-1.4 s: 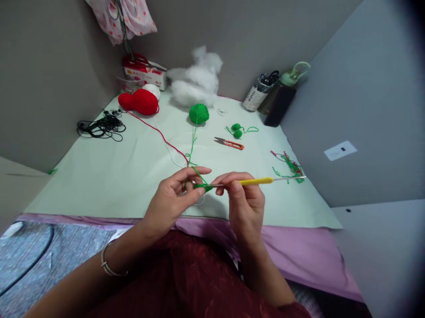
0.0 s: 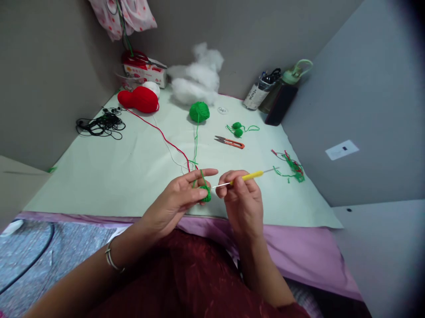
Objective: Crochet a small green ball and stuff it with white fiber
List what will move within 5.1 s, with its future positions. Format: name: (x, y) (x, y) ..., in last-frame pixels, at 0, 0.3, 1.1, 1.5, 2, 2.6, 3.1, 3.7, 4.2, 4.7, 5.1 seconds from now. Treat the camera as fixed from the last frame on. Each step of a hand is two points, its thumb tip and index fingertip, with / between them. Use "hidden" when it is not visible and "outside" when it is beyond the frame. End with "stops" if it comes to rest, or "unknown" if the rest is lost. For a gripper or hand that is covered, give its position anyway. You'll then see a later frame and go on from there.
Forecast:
yellow-handled crochet hook: (247, 178) (251, 182) (218, 226) (249, 189) (251, 185) (253, 176) (258, 192) (258, 198) (254, 186) (251, 191) (252, 178)
small green crochet piece: (206, 194) (209, 189) (203, 185) (206, 188) (207, 190) (206, 189) (203, 188) (203, 186) (205, 192) stops
left hand: (211, 190)/(216, 172) (210, 185)/(213, 172) (210, 188)/(206, 165) (211, 187)/(211, 167) (209, 184)/(214, 171) (211, 192)/(214, 173) (209, 190)/(211, 172) (208, 183)/(211, 166) (212, 190)/(215, 167) (214, 190)/(216, 171) (209, 190)/(211, 173)
right hand: (234, 176)/(224, 182) (229, 179)/(220, 181) (207, 198)/(197, 192) (223, 183)/(213, 182) (230, 180)/(221, 182) (236, 177)/(225, 181) (231, 187)/(220, 186) (231, 190)/(221, 187) (232, 183)/(222, 184) (229, 184)/(220, 184) (238, 177)/(226, 183)

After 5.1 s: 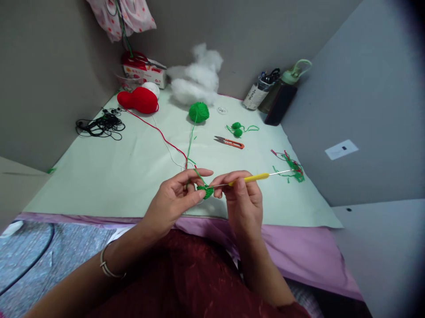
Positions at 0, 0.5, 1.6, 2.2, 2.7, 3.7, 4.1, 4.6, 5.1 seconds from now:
yellow-handled crochet hook: (251, 178) (228, 228) (248, 179) (255, 182) (227, 224) (253, 183) (247, 191) (249, 177) (229, 229)
small green crochet piece: (207, 192) (207, 186) (208, 190) (205, 190) (199, 183) (204, 196) (209, 192) (207, 194) (207, 186)
left hand: (209, 190)/(211, 173) (209, 187)/(211, 169) (209, 189)/(212, 175) (208, 189)/(212, 176) (202, 187)/(210, 175) (209, 191)/(216, 171) (216, 197)/(217, 175) (209, 193)/(214, 176) (210, 188)/(211, 168)
right hand: (237, 177)/(225, 183) (212, 198)/(203, 191) (232, 177)/(222, 180) (233, 183)/(221, 185) (207, 198)/(195, 192) (234, 182)/(223, 185) (227, 184)/(218, 185) (239, 177)/(226, 183) (213, 198)/(204, 192)

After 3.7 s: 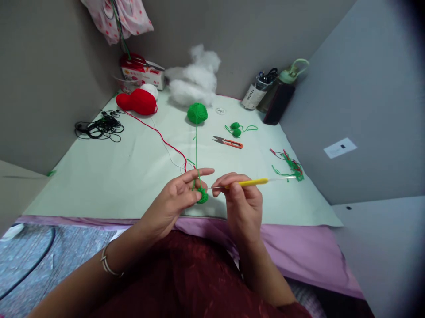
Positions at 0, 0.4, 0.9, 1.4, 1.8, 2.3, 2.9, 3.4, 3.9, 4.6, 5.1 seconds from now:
yellow-handled crochet hook: (250, 183) (245, 191) (247, 177) (227, 229) (247, 189) (244, 186) (250, 178) (235, 221) (219, 231) (250, 181) (249, 188)
small green crochet piece: (202, 196) (207, 193) (206, 195) (205, 187) (205, 190) (206, 191) (204, 190) (198, 187) (205, 189) (201, 195) (207, 193)
left hand: (207, 192)/(214, 171) (214, 197)/(215, 175) (207, 193)/(212, 176) (208, 188)/(209, 169) (209, 186)/(210, 168) (209, 186)/(212, 171) (208, 191)/(210, 175) (202, 189)/(211, 174) (207, 185)/(213, 172) (203, 192)/(215, 172) (209, 192)/(213, 172)
right hand: (232, 182)/(221, 185) (225, 185)/(216, 185) (236, 177)/(224, 184) (211, 198)/(202, 193) (218, 185)/(209, 183) (224, 181)/(214, 181) (234, 177)/(222, 182) (212, 198)/(202, 193) (208, 199)/(200, 193) (233, 178)/(223, 182) (226, 184)/(217, 184)

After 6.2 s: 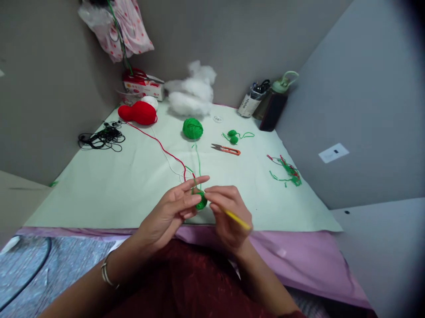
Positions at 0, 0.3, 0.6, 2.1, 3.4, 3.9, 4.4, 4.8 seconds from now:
yellow-handled crochet hook: (236, 219) (244, 193) (231, 224) (253, 212) (239, 194) (244, 192) (243, 229) (231, 232)
small green crochet piece: (201, 201) (204, 201) (203, 203) (230, 231) (193, 200) (190, 199) (189, 200) (197, 208)
left hand: (204, 194)/(207, 177) (208, 195)/(209, 180) (208, 191)/(212, 179) (240, 217)/(229, 218) (200, 204)/(199, 178) (195, 197)/(195, 182) (193, 200)/(195, 183) (198, 197)/(203, 179)
right hand: (213, 203)/(203, 197) (225, 189)/(215, 191) (214, 201)/(207, 194) (236, 213)/(225, 214) (215, 190)/(206, 191) (221, 191)/(210, 196) (213, 212)/(198, 211) (205, 208)/(196, 203)

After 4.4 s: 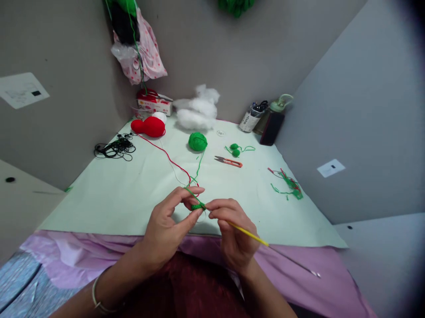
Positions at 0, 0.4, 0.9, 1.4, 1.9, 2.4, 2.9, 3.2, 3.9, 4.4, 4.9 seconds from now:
yellow-handled crochet hook: (248, 233) (237, 237) (246, 204) (247, 210) (247, 199) (252, 208) (253, 209) (233, 229) (241, 198) (249, 207) (239, 244)
small green crochet piece: (198, 207) (205, 214) (205, 212) (210, 214) (205, 212) (203, 211) (200, 208) (202, 204) (203, 211) (201, 211) (199, 210)
left hand: (201, 207)/(204, 191) (207, 203)/(210, 188) (211, 206)/(213, 188) (210, 211)/(215, 193) (210, 214)/(210, 193) (207, 212)/(209, 195) (206, 205)/(209, 190) (208, 204)/(207, 185) (209, 212)/(209, 191) (206, 211)/(208, 193) (205, 211)/(208, 193)
right hand: (220, 218)/(208, 216) (212, 215)/(206, 209) (227, 200)/(219, 203) (224, 203)/(215, 203) (232, 198)/(222, 202) (230, 209)/(219, 209) (228, 206)/(218, 206) (209, 212)/(202, 205) (227, 197)/(218, 200) (226, 207)/(215, 210) (211, 222)/(201, 215)

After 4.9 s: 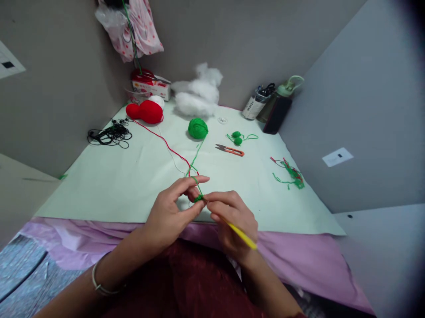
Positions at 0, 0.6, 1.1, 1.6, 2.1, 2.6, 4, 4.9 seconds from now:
yellow-handled crochet hook: (241, 234) (251, 192) (247, 186) (250, 189) (257, 202) (252, 220) (246, 214) (246, 187)
small green crochet piece: (199, 199) (203, 203) (203, 205) (208, 203) (201, 201) (198, 200) (203, 201) (202, 203)
right hand: (212, 211)/(201, 204) (231, 192)/(221, 193) (237, 185)/(227, 192) (233, 189)/(223, 192) (232, 198)/(219, 200) (218, 210)/(205, 208) (220, 200)/(213, 194) (230, 187)/(221, 194)

